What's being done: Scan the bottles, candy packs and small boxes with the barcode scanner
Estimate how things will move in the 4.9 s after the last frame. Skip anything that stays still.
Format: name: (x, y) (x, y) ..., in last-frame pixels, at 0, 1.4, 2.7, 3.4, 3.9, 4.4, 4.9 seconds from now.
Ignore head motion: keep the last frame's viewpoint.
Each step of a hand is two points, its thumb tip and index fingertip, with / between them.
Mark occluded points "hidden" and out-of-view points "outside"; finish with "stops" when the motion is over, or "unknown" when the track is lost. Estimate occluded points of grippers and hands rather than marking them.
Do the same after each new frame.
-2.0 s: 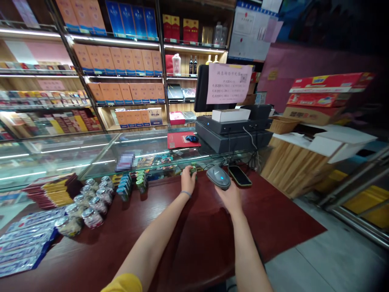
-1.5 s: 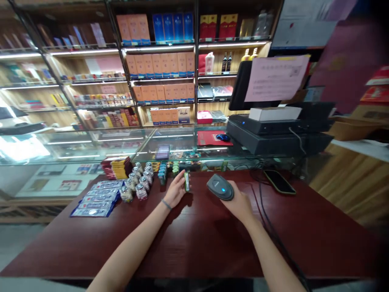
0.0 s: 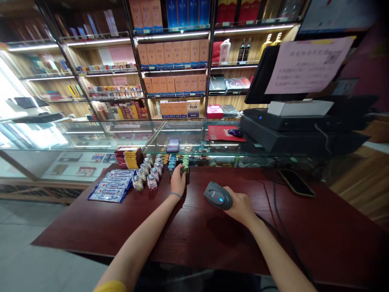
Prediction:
gray handheld barcode scanner: (218, 195) (277, 177) (239, 183) (212, 204) (216, 197) stops
small green candy pack: (185, 171) (238, 164) (193, 181) (182, 180) (184, 177) (185, 175) (185, 173)
left hand: (186, 173)/(185, 167) (241, 169)/(238, 158) (193, 180)/(192, 170) (180, 178)/(180, 169) (187, 181)/(182, 173) (188, 177)/(184, 171) (189, 176)/(183, 169)
right hand: (223, 201)/(220, 192) (272, 183)/(278, 178) (239, 190)/(242, 182) (220, 211)/(214, 201) (222, 203)/(219, 195) (222, 204)/(219, 195) (224, 206)/(219, 195)

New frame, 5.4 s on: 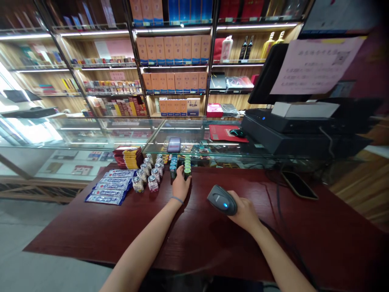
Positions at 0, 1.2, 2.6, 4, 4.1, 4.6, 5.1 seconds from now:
gray handheld barcode scanner: (222, 200) (238, 191) (234, 190) (234, 192) (238, 190) (272, 184) (278, 186)
small green candy pack: (187, 174) (187, 179) (192, 178) (199, 180) (203, 182) (230, 172) (241, 164)
left hand: (192, 177)/(185, 166) (189, 205)/(193, 202) (191, 175)/(185, 167) (202, 180)/(198, 173) (207, 183)/(202, 176) (234, 175)/(230, 170) (244, 166)/(240, 162)
right hand: (229, 207)/(225, 197) (239, 197)/(241, 189) (239, 197)/(236, 186) (239, 200)/(237, 192) (244, 197)/(243, 189) (268, 190)/(274, 185) (272, 190)/(279, 185)

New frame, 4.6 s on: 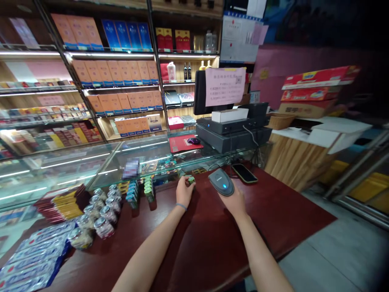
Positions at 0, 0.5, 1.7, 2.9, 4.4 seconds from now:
gray handheld barcode scanner: (222, 182) (226, 181) (225, 183) (198, 200) (187, 219)
small green candy pack: (191, 181) (200, 169) (198, 170) hidden hidden
left hand: (194, 183)/(190, 179) (202, 171)/(199, 168) (201, 172)/(197, 166) (153, 204)/(146, 188) unknown
right hand: (220, 188)/(223, 183) (223, 187)/(227, 181) (223, 188)/(227, 180) (201, 206)/(199, 197) (195, 222)/(188, 213)

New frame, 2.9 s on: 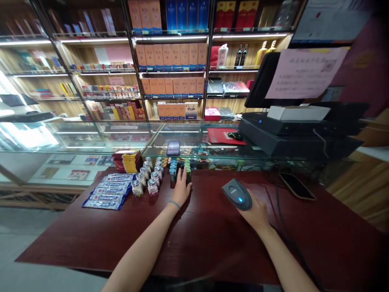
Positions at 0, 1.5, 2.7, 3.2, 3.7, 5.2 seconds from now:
gray handheld barcode scanner: (237, 195) (223, 207) (273, 186) (282, 187) (283, 189) (236, 194)
small green candy pack: (188, 174) hidden (230, 175) (243, 168) stops
right hand: (240, 201)/(239, 192) (231, 213)/(225, 202) (269, 192)/(276, 187) (277, 192)/(284, 187) (278, 193)/(284, 186) (238, 200)/(239, 189)

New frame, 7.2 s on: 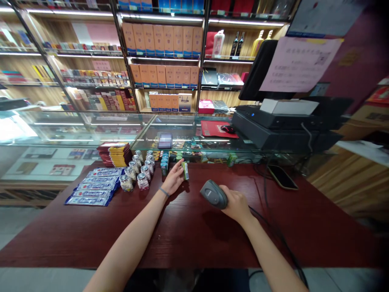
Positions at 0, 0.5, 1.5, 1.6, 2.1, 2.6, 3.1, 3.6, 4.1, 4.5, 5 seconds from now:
gray handheld barcode scanner: (214, 195) (236, 182) (271, 180) (271, 180) (271, 181) (265, 180) (233, 177) (218, 172) (218, 179) (211, 186) (211, 188)
small green candy pack: (186, 171) (198, 171) (234, 163) (234, 162) (233, 160) (233, 163) stops
left hand: (184, 168)/(184, 160) (200, 171)/(194, 163) (236, 165)/(233, 161) (236, 165)/(233, 161) (234, 164)/(231, 160) (221, 162)/(216, 156) (182, 164)/(177, 155) (183, 168)/(179, 156) (183, 166)/(180, 159) (182, 164)/(181, 156) (182, 164)/(181, 155)
right hand: (221, 200)/(218, 190) (239, 189)/(240, 181) (267, 185)/(274, 179) (267, 185)/(274, 180) (267, 186)/(273, 180) (260, 185)/(267, 180) (231, 185)/(235, 178) (217, 179)/(220, 173) (219, 185)/(219, 176) (218, 192)/(214, 180) (219, 194)/(215, 183)

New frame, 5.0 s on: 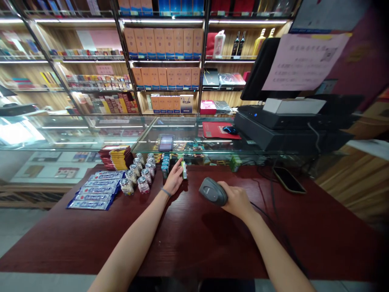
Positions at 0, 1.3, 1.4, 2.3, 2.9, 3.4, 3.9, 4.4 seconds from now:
gray handheld barcode scanner: (213, 192) (279, 172) (279, 172) (276, 173) (243, 176) (219, 187) stops
small green candy pack: (184, 170) (237, 166) stops
small green candy pack: (181, 161) (181, 161) (181, 161) (181, 161) (181, 161) (181, 161) (180, 163) (187, 167)
left hand: (183, 167)/(182, 158) (241, 171)/(237, 167) (241, 170)/(237, 166) (235, 171)/(229, 162) (185, 168)/(179, 160) (185, 170)/(178, 158) (183, 167)/(181, 158) (187, 167)/(183, 157)
right hand: (221, 198)/(217, 187) (274, 179)/(281, 175) (274, 179)/(281, 175) (271, 179)/(277, 175) (241, 184)/(244, 176) (223, 193)/(221, 184) stops

